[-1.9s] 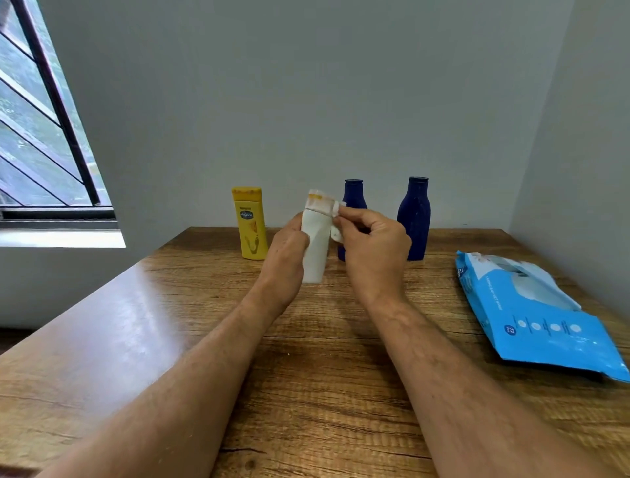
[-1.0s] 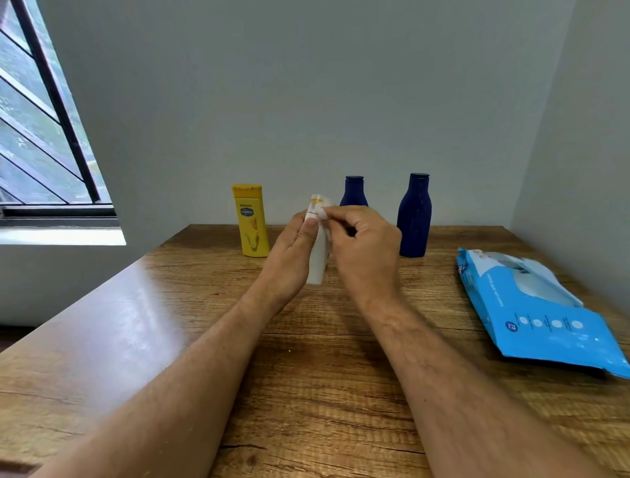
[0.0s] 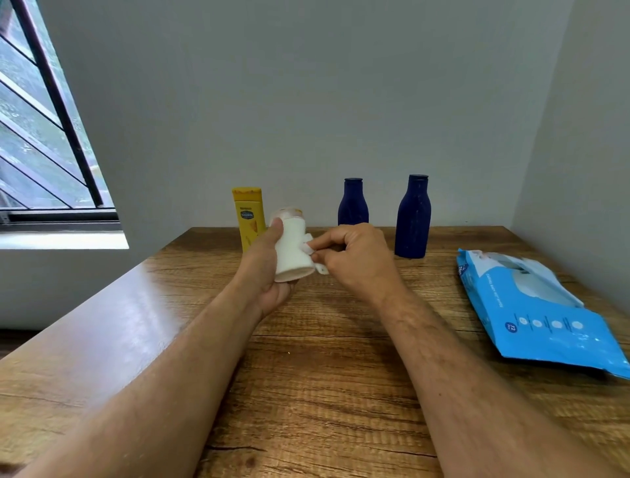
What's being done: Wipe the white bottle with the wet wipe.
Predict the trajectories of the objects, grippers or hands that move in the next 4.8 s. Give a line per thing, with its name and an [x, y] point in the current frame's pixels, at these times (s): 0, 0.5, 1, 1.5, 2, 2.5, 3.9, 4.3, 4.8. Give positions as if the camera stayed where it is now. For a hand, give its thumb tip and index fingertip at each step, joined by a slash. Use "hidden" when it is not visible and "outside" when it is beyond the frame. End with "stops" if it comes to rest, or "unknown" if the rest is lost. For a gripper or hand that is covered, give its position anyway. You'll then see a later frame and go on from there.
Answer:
white bottle with orange-trimmed cap: [292, 245] [299, 253] [288, 254] [294, 248] [293, 241] [284, 239] [288, 252] [314, 264] [287, 248]
white wet wipe: [313, 252] [323, 252] [299, 245] [305, 235] [301, 238] [294, 253] [310, 274] [319, 229] [317, 245]
left hand: [284, 219]/[298, 228] [295, 246]/[298, 227] [286, 238]/[295, 236] [291, 239]/[302, 234] [291, 238]/[302, 231] [277, 237]/[289, 229] [286, 240]/[303, 235] [307, 248]/[329, 240] [279, 241]/[284, 231]
right hand: [313, 254]/[306, 243] [321, 246]/[317, 237] [301, 246]/[298, 238] [309, 237]/[305, 227] [301, 252]/[294, 242] [291, 266]/[287, 255] [299, 268]/[294, 259] [323, 229]/[321, 221] [316, 240]/[314, 233]

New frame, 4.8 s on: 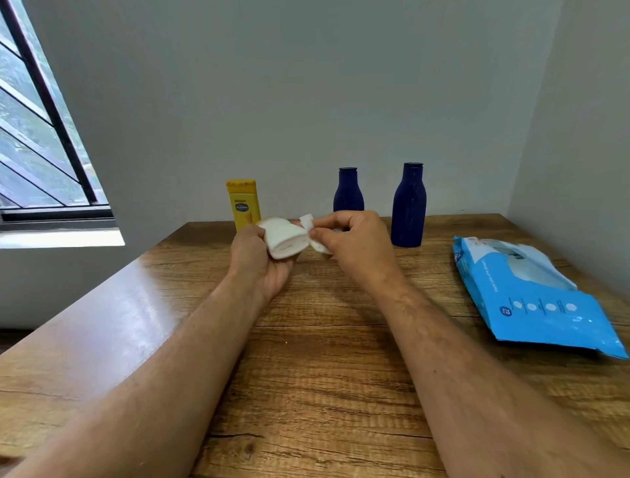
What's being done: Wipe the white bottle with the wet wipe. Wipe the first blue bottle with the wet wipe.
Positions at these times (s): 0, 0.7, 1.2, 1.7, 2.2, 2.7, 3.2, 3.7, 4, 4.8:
white bottle with orange-trimmed cap: [282, 238] [280, 223] [294, 230] [298, 224] [298, 218] stops
white wet wipe: [312, 233] [318, 236] [350, 232] [350, 230] [355, 228] [357, 227] [362, 228] [366, 225] [368, 228] [385, 220]
dark blue bottle: [348, 199] [348, 199] [348, 199] [348, 199] [348, 199] [348, 199] [348, 199] [348, 199] [348, 199] [362, 207]
left hand: [275, 230]/[280, 220] [279, 213]/[288, 211] [293, 233]/[283, 214] [314, 226]/[273, 220] [315, 237]/[276, 224] [321, 240]/[279, 233] [322, 249]/[266, 229] [289, 238]/[253, 229] [294, 237]/[269, 223] [364, 172]/[346, 151]
right hand: [311, 228]/[309, 221] [306, 232]/[311, 229] [353, 223]/[356, 220] [352, 218]/[359, 215] [361, 214]/[368, 211] [363, 216]/[368, 212] [369, 218]/[373, 213] [371, 213]/[377, 210] [375, 216]/[380, 213] [395, 210]/[399, 205]

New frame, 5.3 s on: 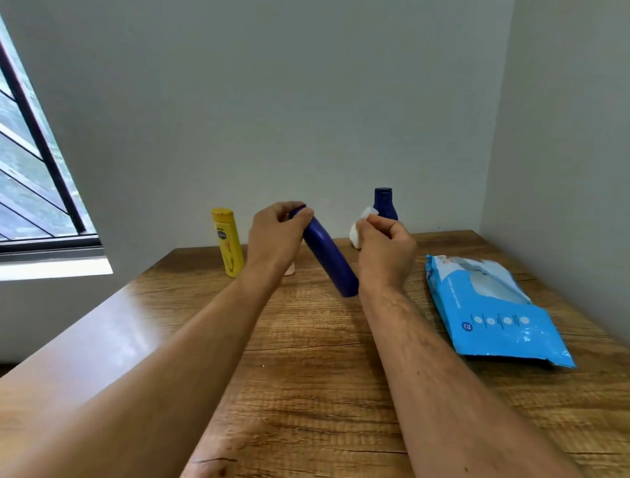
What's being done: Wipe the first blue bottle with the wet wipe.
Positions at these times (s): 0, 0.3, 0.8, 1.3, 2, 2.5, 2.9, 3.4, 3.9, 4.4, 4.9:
white wet wipe: [359, 228] [313, 230] [285, 258] [265, 296] [262, 276] [258, 269] [250, 288] [265, 252] [266, 298] [255, 239] [280, 240]
dark blue bottle: [326, 252] [270, 282] [270, 285] [251, 277] [256, 282] [258, 281] [248, 273] [265, 280] [253, 270] [278, 287] [273, 268]
left hand: [306, 207]/[304, 202] [272, 223]/[273, 230] [257, 230]/[272, 240] [238, 229]/[257, 238] [243, 231]/[265, 241] [243, 229]/[265, 240] [228, 228]/[259, 237] [253, 239]/[277, 243] [229, 238]/[249, 235] [265, 246]/[280, 236] [262, 239]/[272, 222]
right hand: [362, 220]/[367, 214] [311, 230]/[316, 222] [282, 255]/[279, 246] [259, 294]/[259, 292] [259, 278]/[255, 271] [258, 265]/[253, 250] [253, 289]/[248, 280] [267, 247]/[261, 237] [273, 304]/[265, 303] [267, 243]/[260, 232] [279, 233]/[279, 226]

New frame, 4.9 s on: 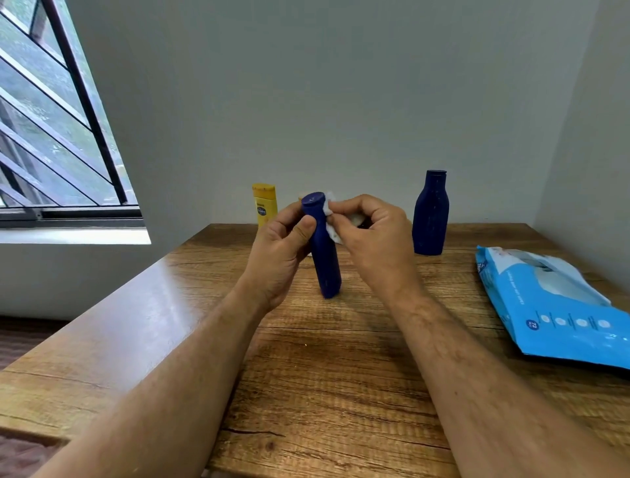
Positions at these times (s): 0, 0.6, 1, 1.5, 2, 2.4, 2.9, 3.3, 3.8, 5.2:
white wet wipe: [331, 219] [338, 225] [328, 247] [315, 239] [319, 225] [326, 255] [313, 228] [321, 252] [315, 248] [309, 243]
dark blue bottle: [323, 246] [320, 245] [307, 243] [303, 242] [321, 256] [302, 251] [324, 259] [289, 233] [297, 243] [303, 255]
left hand: [313, 216]/[322, 199] [315, 220]/[322, 202] [278, 208]/[292, 203] [270, 208]/[293, 204] [304, 211]/[310, 217] [280, 207]/[285, 217] [302, 212]/[316, 218] [261, 206]/[270, 208] [272, 208]/[278, 216] [287, 214]/[305, 216]
right hand: [330, 210]/[330, 204] [334, 211]/[333, 206] [328, 244]/[323, 241] [322, 240]/[312, 237] [328, 228]/[317, 217] [322, 255]/[318, 252] [321, 229]/[312, 222] [329, 250]/[316, 246] [324, 245]/[311, 242] [314, 243]/[307, 238]

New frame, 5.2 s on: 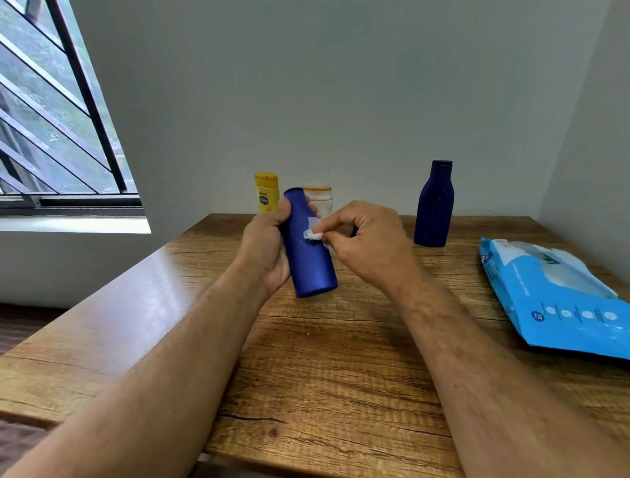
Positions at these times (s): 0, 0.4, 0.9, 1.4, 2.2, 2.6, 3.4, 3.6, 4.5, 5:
white wet wipe: [313, 232] [311, 243] [308, 252] [318, 225] [319, 220] [313, 269] [310, 258] [309, 248] [307, 238] [321, 268]
dark blue bottle: [306, 244] [308, 248] [300, 240] [319, 254] [320, 251] [300, 242] [290, 237] [305, 246] [309, 248] [299, 241]
left hand: [290, 202]/[308, 205] [292, 203]/[308, 207] [281, 202]/[299, 202] [302, 212]/[322, 210] [302, 210]/[323, 208] [284, 203]/[300, 207] [272, 209]/[291, 208] [288, 214]/[303, 209] [294, 212]/[307, 208] [285, 204]/[298, 208]
right hand: [318, 232]/[311, 227] [312, 239]/[306, 235] [310, 252]/[306, 249] [322, 222]/[318, 212] [323, 218]/[318, 212] [311, 267]/[308, 264] [316, 261]/[310, 255] [314, 249]/[307, 242] [310, 236]/[305, 227] [324, 267]/[315, 266]

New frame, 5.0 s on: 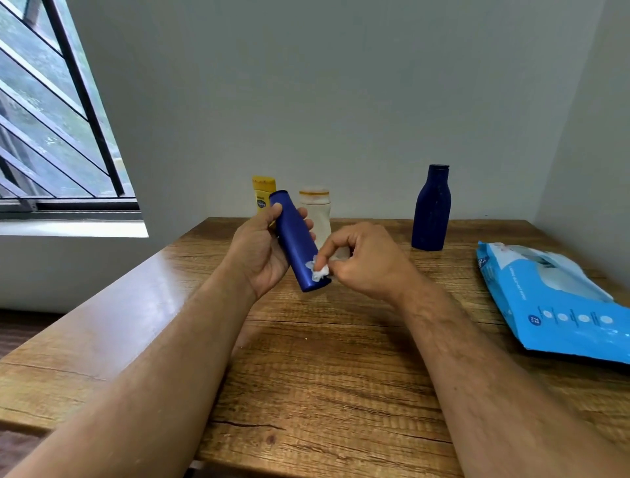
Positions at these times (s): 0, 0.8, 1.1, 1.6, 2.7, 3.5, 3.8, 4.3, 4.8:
white wet wipe: [319, 270] [312, 266] [313, 242] [319, 271] [321, 231] [328, 222] [305, 228] [347, 204] [314, 226]
dark blue bottle: [297, 242] [292, 244] [315, 256] [299, 248] [287, 230] [300, 233] [294, 237] [297, 224] [292, 226]
left hand: [283, 206]/[296, 210] [278, 207]/[279, 216] [306, 212]/[307, 222] [291, 206]/[286, 210] [268, 208]/[267, 224] [288, 223]/[290, 212] [291, 219]/[291, 216] [285, 211]/[288, 210] [285, 216]/[276, 203]
right hand: [323, 268]/[313, 268] [317, 264]/[310, 260] [317, 238]/[311, 232] [321, 268]/[315, 264] [323, 227]/[320, 223] [333, 218]/[330, 209] [312, 225]/[309, 216] [344, 203]/[348, 185] [321, 225]/[317, 216]

